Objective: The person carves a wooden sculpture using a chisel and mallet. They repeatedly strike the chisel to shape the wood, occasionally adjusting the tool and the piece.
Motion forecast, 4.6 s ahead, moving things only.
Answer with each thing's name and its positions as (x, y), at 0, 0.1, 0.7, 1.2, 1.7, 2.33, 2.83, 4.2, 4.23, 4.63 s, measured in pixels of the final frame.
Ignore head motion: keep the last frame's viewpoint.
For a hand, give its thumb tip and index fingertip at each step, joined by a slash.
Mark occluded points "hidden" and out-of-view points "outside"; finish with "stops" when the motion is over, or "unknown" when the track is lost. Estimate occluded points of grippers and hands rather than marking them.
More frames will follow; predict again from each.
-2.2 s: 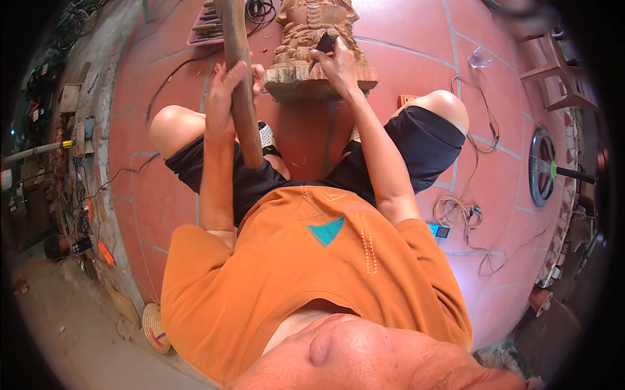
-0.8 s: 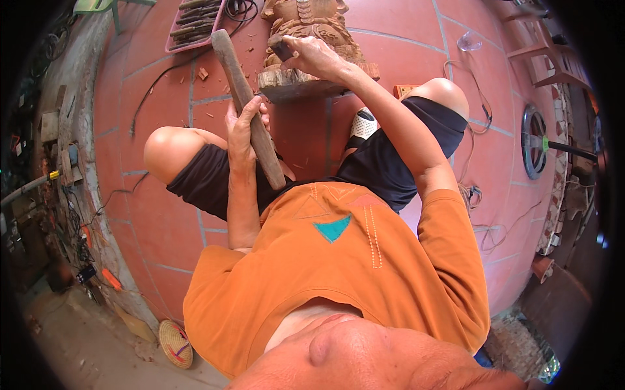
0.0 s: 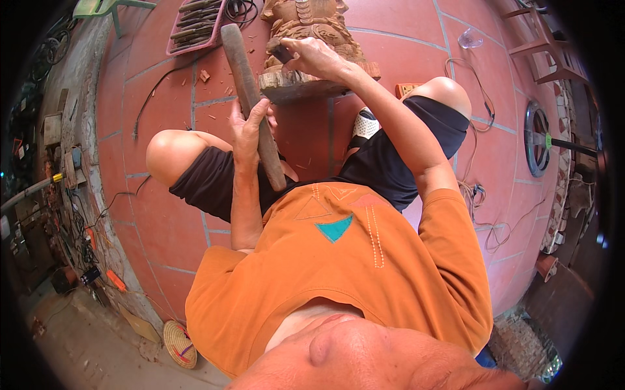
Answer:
long wooden mallet stick: (253, 105) (257, 105) (256, 102) (252, 102) (240, 107) (240, 111) (235, 117) (234, 122) (240, 121) (224, 116)
dark-handled chisel: (285, 56) (285, 56) (285, 56) (283, 58) (278, 60) (273, 61) (267, 65) stops
left hand: (265, 100)/(258, 97) (269, 101)/(260, 95) (271, 99)/(254, 85) (265, 104)/(233, 77) (256, 105)/(225, 80) (252, 102)/(222, 80) (241, 105)/(227, 89) (243, 115)/(219, 95) (251, 115)/(226, 93) (241, 109)/(214, 90)
right hand: (285, 69)/(280, 42) (285, 69)/(280, 41) (285, 69)/(280, 44) (287, 68)/(281, 47) (283, 71)/(272, 49) (279, 71)/(270, 52) (272, 74)/(265, 59) (274, 80)/(267, 61) stops

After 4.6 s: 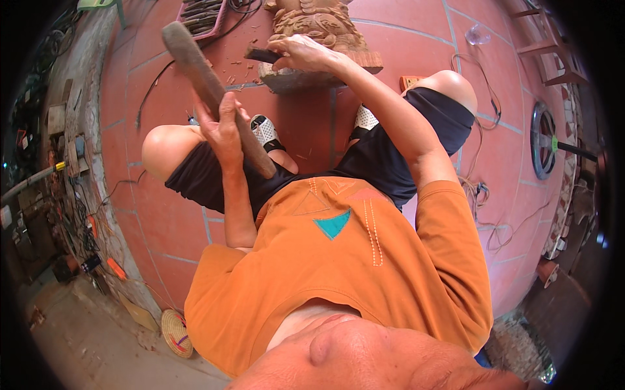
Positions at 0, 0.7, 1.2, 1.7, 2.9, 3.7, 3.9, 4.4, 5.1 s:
long wooden mallet stick: (221, 102) (238, 107) (241, 106) (241, 106) (225, 102) (242, 107) (244, 106) (253, 101) (253, 104)
dark-handled chisel: (267, 57) (284, 39) (283, 46) (277, 49) (272, 55) (292, 35) (290, 41) (279, 56) (306, 31)
left hand: (238, 95)/(212, 77) (246, 97)/(231, 79) (252, 98)/(233, 79) (253, 99)/(233, 78) (243, 97)/(211, 80) (254, 99)/(233, 79) (256, 100)/(233, 80) (266, 98)/(238, 72) (264, 100)/(238, 78)
right hand: (275, 67)/(268, 49) (284, 52)/(284, 32) (283, 58)/(279, 38) (280, 63)/(271, 40) (278, 68)/(270, 45) (291, 47)/(290, 32) (288, 54)/(288, 34) (284, 67)/(273, 45) (300, 43)/(307, 29)

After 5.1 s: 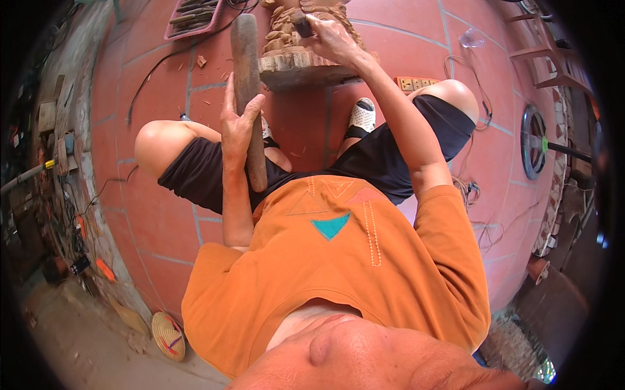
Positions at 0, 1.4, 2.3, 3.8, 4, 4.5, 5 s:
long wooden mallet stick: (250, 99) (240, 67) (302, 18) (286, 45) (296, 32) (278, 27) (293, 26)
dark-handled chisel: (305, 28) (327, 48) (328, 46) (332, 52) stops
left hand: (262, 96)/(235, 73) (260, 66)/(235, 30) (314, 34)/outside (309, 49)/(334, 11) (313, 45)/outside (297, 40)/outside (313, 40)/outside
right hand: (299, 40)/(306, 27) (313, 49)/(320, 41) (313, 47)/(319, 42) (318, 52)/(324, 46) (318, 50)/(323, 46) (327, 51)/(331, 47) (321, 53)/(327, 47)

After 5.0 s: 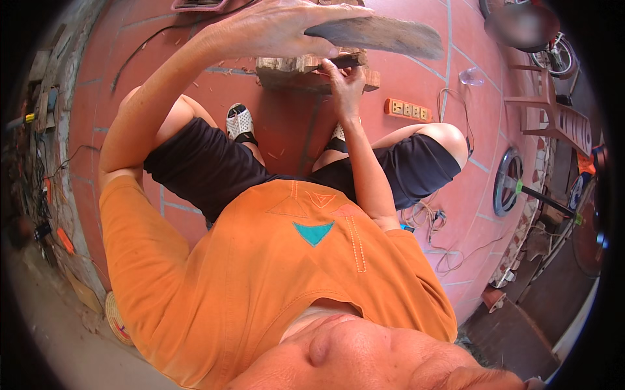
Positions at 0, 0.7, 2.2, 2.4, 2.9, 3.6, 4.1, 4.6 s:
long wooden mallet stick: (312, 31) (294, 45) (308, 44) (294, 50) (291, 38) (297, 43) (297, 32) (290, 22)
left hand: (329, 51)/(363, 8) (308, 56)/(349, 30) (326, 57)/(367, 24) (311, 65)/(346, 36) (305, 51)/(344, 20) (314, 59)/(359, 28) (320, 47)/(361, 16) (309, 43)/(347, 5)

